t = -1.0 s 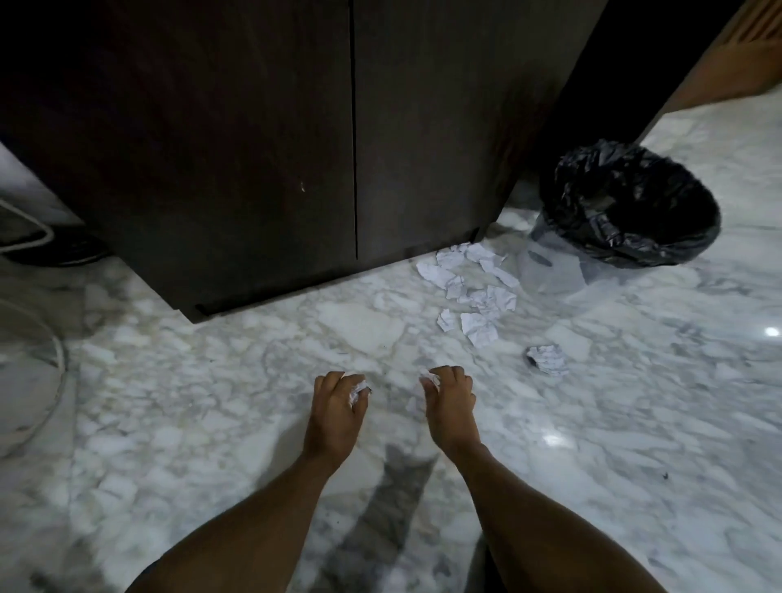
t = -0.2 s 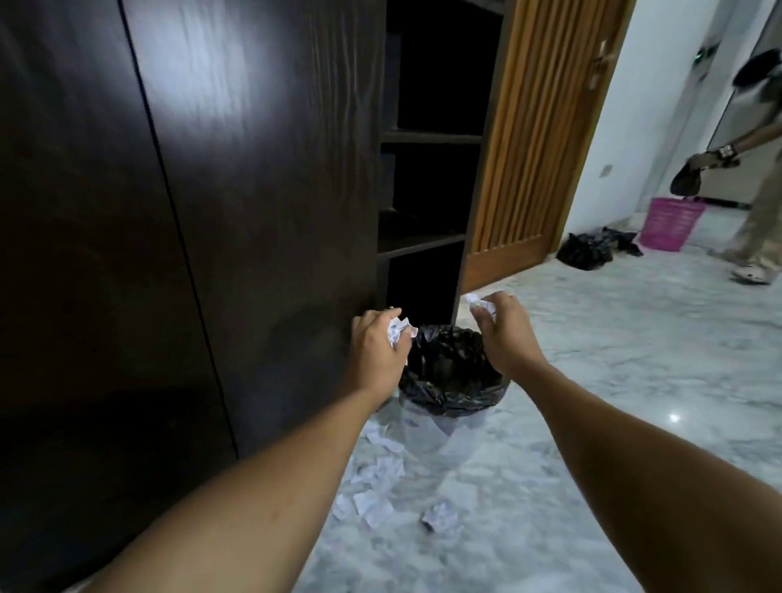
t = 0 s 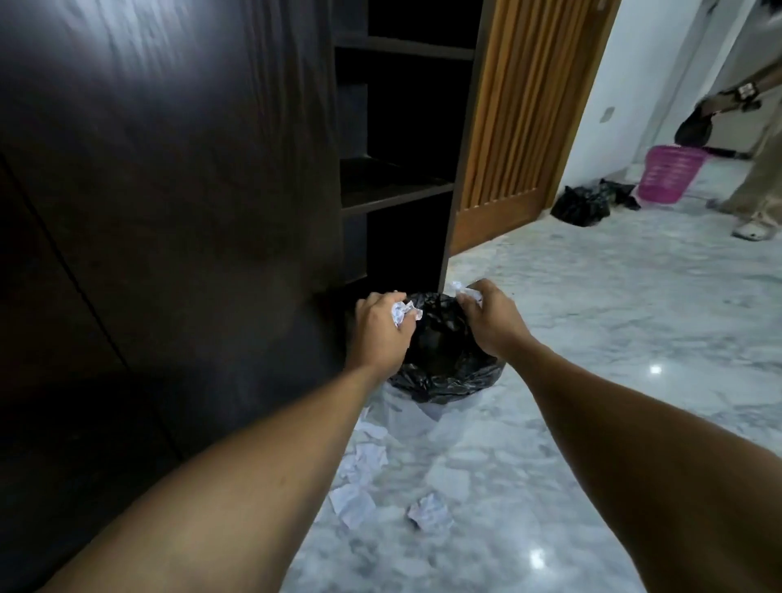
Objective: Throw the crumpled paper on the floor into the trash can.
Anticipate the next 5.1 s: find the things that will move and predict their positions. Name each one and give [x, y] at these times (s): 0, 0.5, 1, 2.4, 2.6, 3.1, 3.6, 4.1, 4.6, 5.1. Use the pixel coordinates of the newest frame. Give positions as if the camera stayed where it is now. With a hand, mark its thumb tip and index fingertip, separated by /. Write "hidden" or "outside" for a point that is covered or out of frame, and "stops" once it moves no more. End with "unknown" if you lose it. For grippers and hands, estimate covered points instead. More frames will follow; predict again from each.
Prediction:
handful of crumpled white paper: [404, 312] [442, 317] hidden hidden hidden hidden hidden hidden hidden hidden
handful of crumpled white paper: [467, 292] [464, 329] hidden hidden hidden hidden hidden hidden hidden hidden
bunch of white paper scraps: [364, 446] [364, 446] [364, 446] [345, 422] [327, 447] [291, 532] [290, 521] [294, 514] [280, 520] [286, 538]
bunch of crumpled white paper scraps: [353, 499] [353, 499] [353, 499] [360, 458] [358, 472] [356, 546] [372, 538] [365, 543] [373, 535] [349, 540]
left hand: [410, 312]/[402, 297] [440, 304]/[436, 297] [412, 312]/[407, 296] [341, 444]/[348, 431] [324, 465]/[331, 452] [299, 569]/[297, 523] [304, 541]/[291, 520] [316, 547]/[318, 507] [308, 537]/[295, 533] [319, 571]/[306, 525]
right hand: [463, 294]/[467, 295] [474, 282]/[466, 297] [468, 298]/[468, 311] [338, 479]/[371, 426] [343, 493]/[366, 448] outside/[371, 511] [328, 574]/[369, 504] [345, 455]/[353, 436] [385, 545]/[392, 476] outside/[321, 507]

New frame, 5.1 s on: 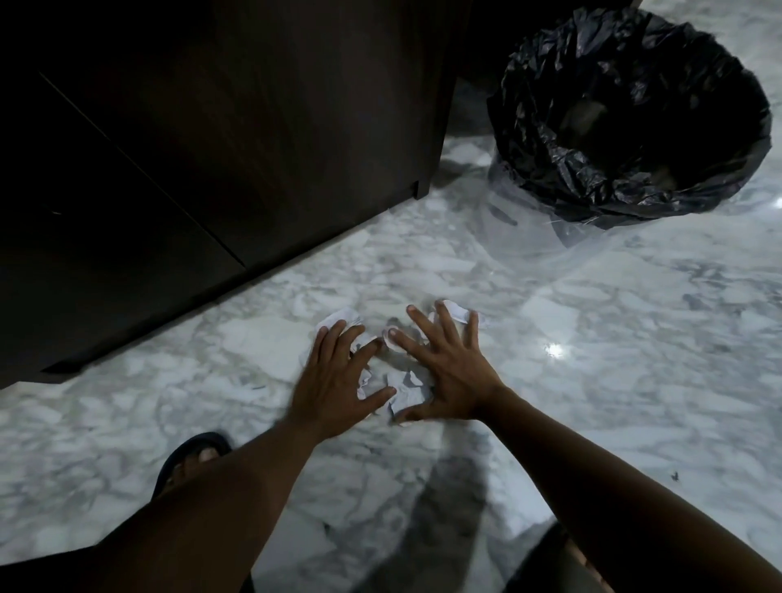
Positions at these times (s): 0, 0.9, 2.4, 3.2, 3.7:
bunch of white paper scraps: [354, 346] hidden [358, 353] [636, 13] [612, 85]
bunch of crumpled white paper scraps: [423, 361] [425, 360] [448, 339] [731, 26] [671, 90]
left hand: [391, 386]/[377, 339] [368, 367]/[373, 357] [375, 352]/[363, 354] outside/[646, 14] [640, 82]/[613, 75]
right hand: [398, 417]/[395, 327] [419, 354]/[421, 350] [439, 335]/[439, 333] [737, 4]/[732, 10] outside/[683, 57]

